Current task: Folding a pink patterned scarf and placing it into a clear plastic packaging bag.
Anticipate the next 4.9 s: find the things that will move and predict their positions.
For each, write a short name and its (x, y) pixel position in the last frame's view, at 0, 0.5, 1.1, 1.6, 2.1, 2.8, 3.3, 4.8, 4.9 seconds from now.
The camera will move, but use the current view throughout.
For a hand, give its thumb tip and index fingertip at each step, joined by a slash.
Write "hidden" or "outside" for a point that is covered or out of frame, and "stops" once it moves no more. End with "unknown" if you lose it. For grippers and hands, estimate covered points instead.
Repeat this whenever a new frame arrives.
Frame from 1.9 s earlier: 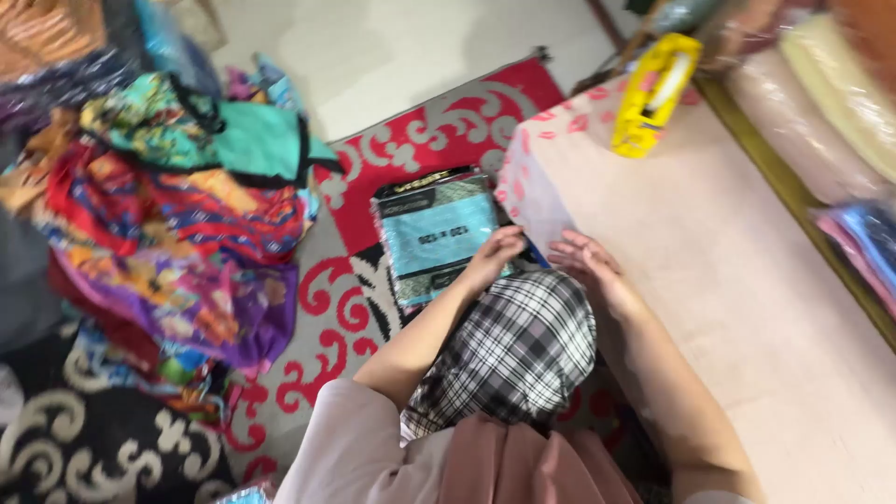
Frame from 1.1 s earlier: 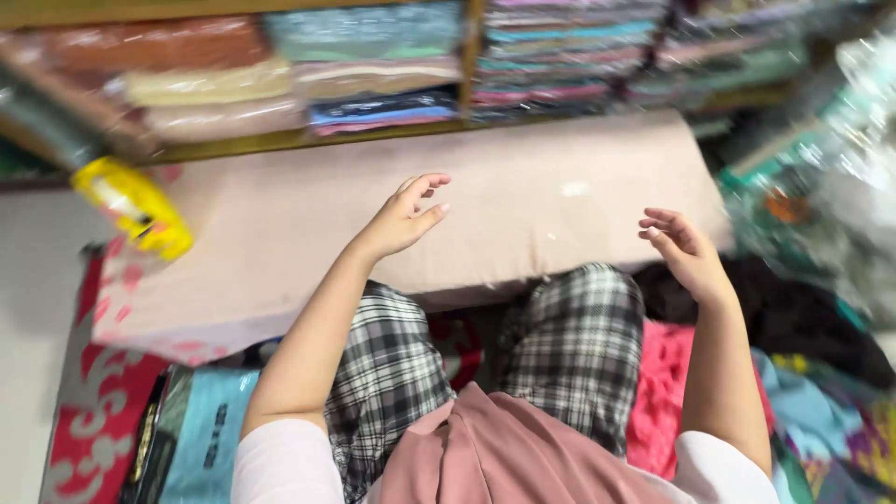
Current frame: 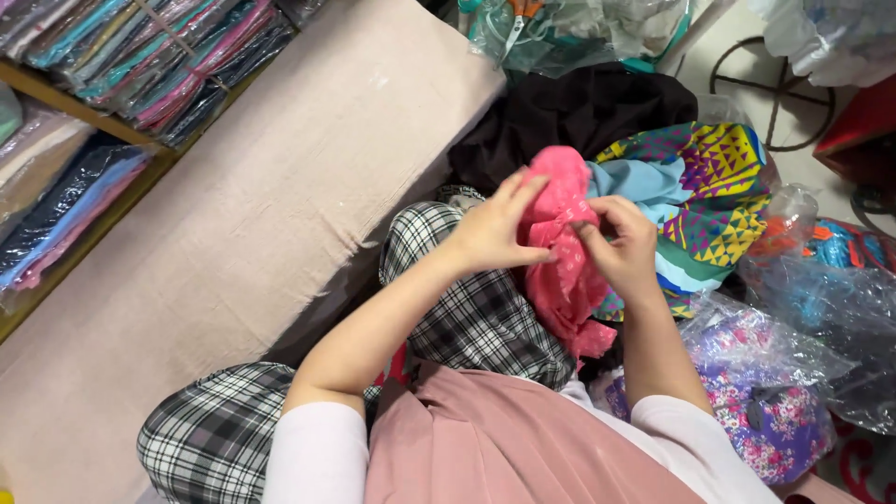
pink patterned scarf: (563, 249) (392, 189) outside (158, 275) (143, 310) (93, 338) (123, 301) (143, 290) (152, 293)
left hand: (549, 259)/(546, 176) (319, 153)/(299, 100) outside (40, 312)/(5, 325) (129, 293)/(76, 266) (47, 325)/(33, 340) (90, 346)/(86, 329) outside (30, 430)/(52, 442)
right hand: (575, 219)/(576, 214) (474, 294)/(464, 242) (212, 102)/(171, 64) (204, 167)/(203, 152) (167, 241)/(152, 224) (156, 178)/(104, 172) (244, 86)/(223, 94) (333, 82)/(328, 67) (311, 119)/(310, 89)

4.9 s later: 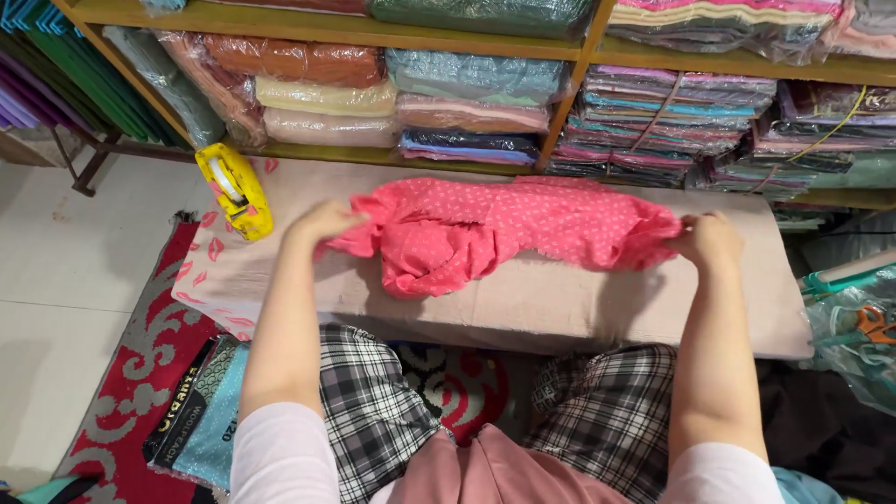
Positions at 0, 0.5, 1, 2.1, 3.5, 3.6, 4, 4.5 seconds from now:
pink patterned scarf: (490, 231) (507, 185) (498, 225) (503, 222) (490, 227) (491, 227) (496, 234) (513, 217)
left hand: (366, 221)/(354, 234) (394, 130)/(358, 111) (537, 224)/(515, 152) (503, 180)/(516, 171) (546, 213)/(550, 206) (540, 205)/(545, 200) (525, 184)/(534, 179) (498, 170)/(494, 146)
right hand: (661, 240)/(679, 225) (679, 171)/(683, 167) (539, 207)/(536, 184) outside (577, 180)/(577, 169) (578, 178)/(571, 173) (546, 218)/(541, 187) (692, 163)/(659, 151)

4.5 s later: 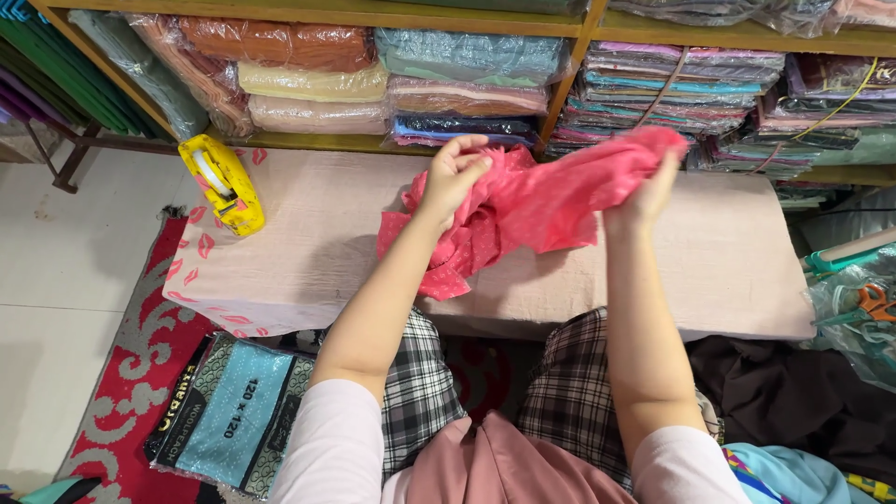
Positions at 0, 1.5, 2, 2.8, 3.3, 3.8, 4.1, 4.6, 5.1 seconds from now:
pink patterned scarf: (504, 207) (492, 225) (493, 227) (490, 225) (491, 226) (503, 218) (479, 209) (472, 207) (509, 193)
left hand: (488, 159)/(482, 134) (521, 179)/(501, 147) (519, 173)/(514, 162) (507, 166)/(507, 162) (533, 185)/(530, 166) (518, 190)/(536, 163) (562, 250)/(546, 228) (527, 221)/(516, 217) (481, 175)/(470, 173)
right hand: (684, 147)/(651, 136) (541, 165)/(553, 165) (531, 167)/(541, 162) (535, 192)/(512, 167) (529, 180)/(533, 172) (589, 155)/(594, 154) (554, 180)/(559, 175) (534, 193)/(536, 185) (659, 145)/(671, 146)

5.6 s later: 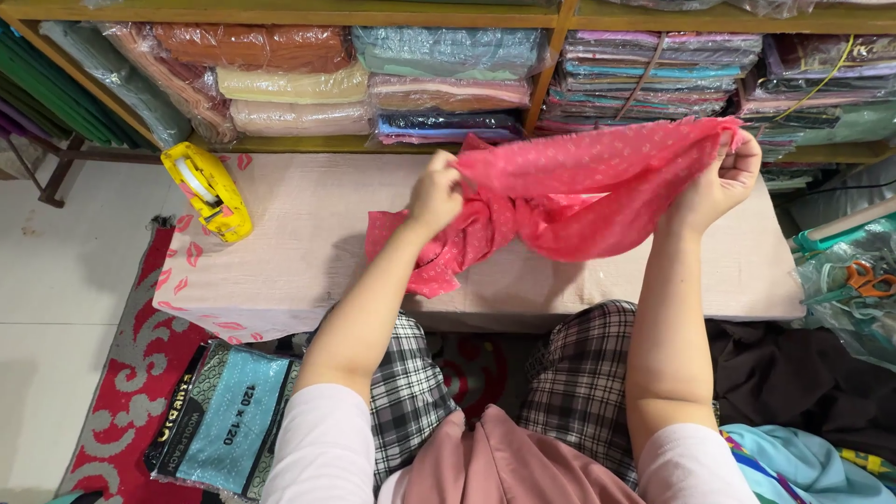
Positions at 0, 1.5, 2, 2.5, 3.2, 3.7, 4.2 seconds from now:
pink patterned scarf: (539, 193) (543, 182) (572, 179) (553, 176) (532, 182) (534, 198) (524, 183)
left hand: (452, 188)/(469, 186) (575, 198)/(551, 180) (478, 161)/(479, 172) (451, 134)/(434, 127) (307, 121)/(302, 118) (287, 166)/(298, 164) (235, 132)/(240, 119)
right hand: (725, 133)/(725, 137) (860, 187)/(852, 190) (873, 170)/(866, 163) (832, 154)/(819, 156) (853, 164)/(836, 164) outside/(886, 137) outside/(888, 131)

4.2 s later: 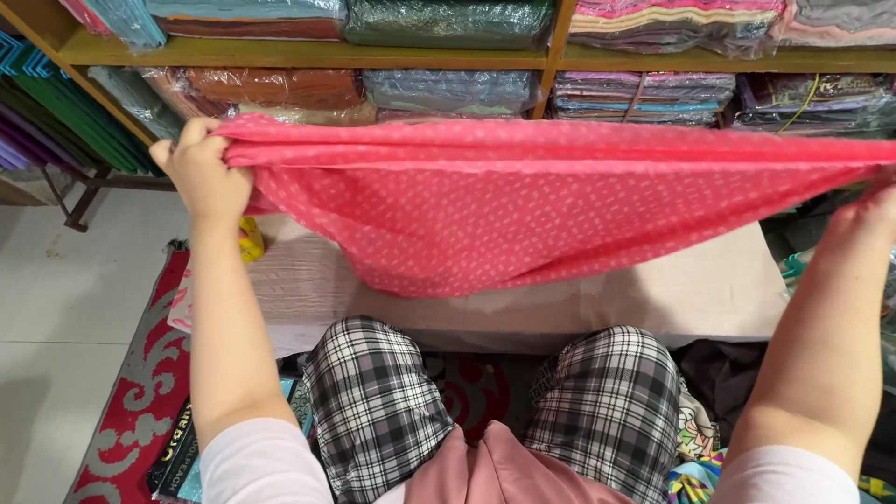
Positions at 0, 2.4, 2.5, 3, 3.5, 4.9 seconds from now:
pink patterned scarf: (518, 199) (502, 285) (498, 282) (490, 281) (499, 291) (509, 293)
left hand: (238, 154)/(243, 142) (436, 170)/(442, 173) (473, 167)/(479, 168) (486, 192)/(482, 146) (497, 267)/(491, 254) (509, 184)/(517, 188)
right hand: (881, 151)/(864, 144) (607, 147)/(613, 173) (567, 140)/(571, 152) (507, 180)/(502, 178) (544, 174)/(542, 171) (540, 214)/(537, 207)

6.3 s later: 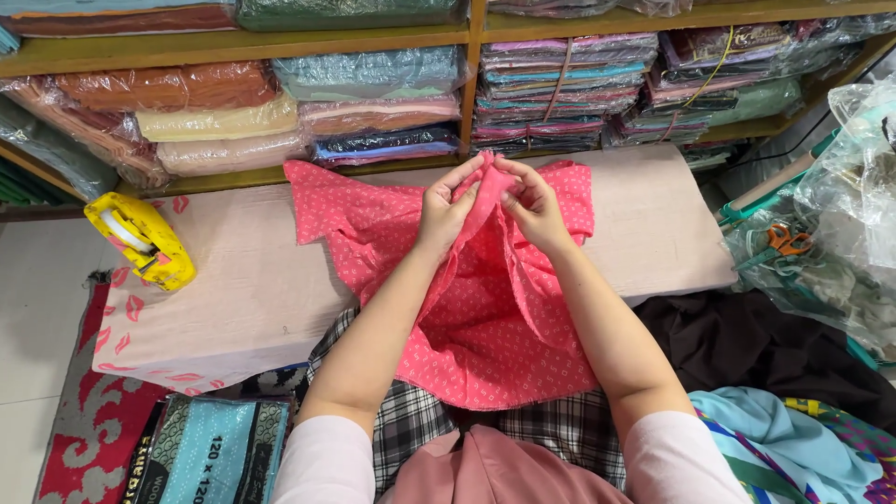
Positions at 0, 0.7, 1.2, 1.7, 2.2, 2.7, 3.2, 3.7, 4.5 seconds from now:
pink patterned scarf: (476, 280) (477, 280) (490, 282) (507, 264) (542, 254) (551, 262) stops
black cloth: (749, 347) (749, 347) (749, 347) (749, 347) (749, 347) (749, 347) (798, 376) (769, 382) (866, 380)
multicolored geometric scarf: (791, 448) (791, 448) (791, 448) (791, 448) (791, 448) (791, 448) (791, 448) outside outside
left hand: (482, 183)/(484, 156) (486, 177)/(490, 169) (510, 167)/(512, 204) (568, 190)/(568, 181) (603, 254)/(625, 205) (606, 307)/(638, 275) (629, 318)/(655, 309) (716, 389)/(735, 376) (691, 368)/(695, 340)
right hand: (499, 192)/(499, 153) (534, 193)/(523, 173) (559, 183)/(554, 179) (572, 209)/(560, 206) (655, 186)/(637, 200) (732, 285)/(783, 269) (694, 409)/(714, 398) (623, 416)/(618, 417) (802, 416)/(830, 421)

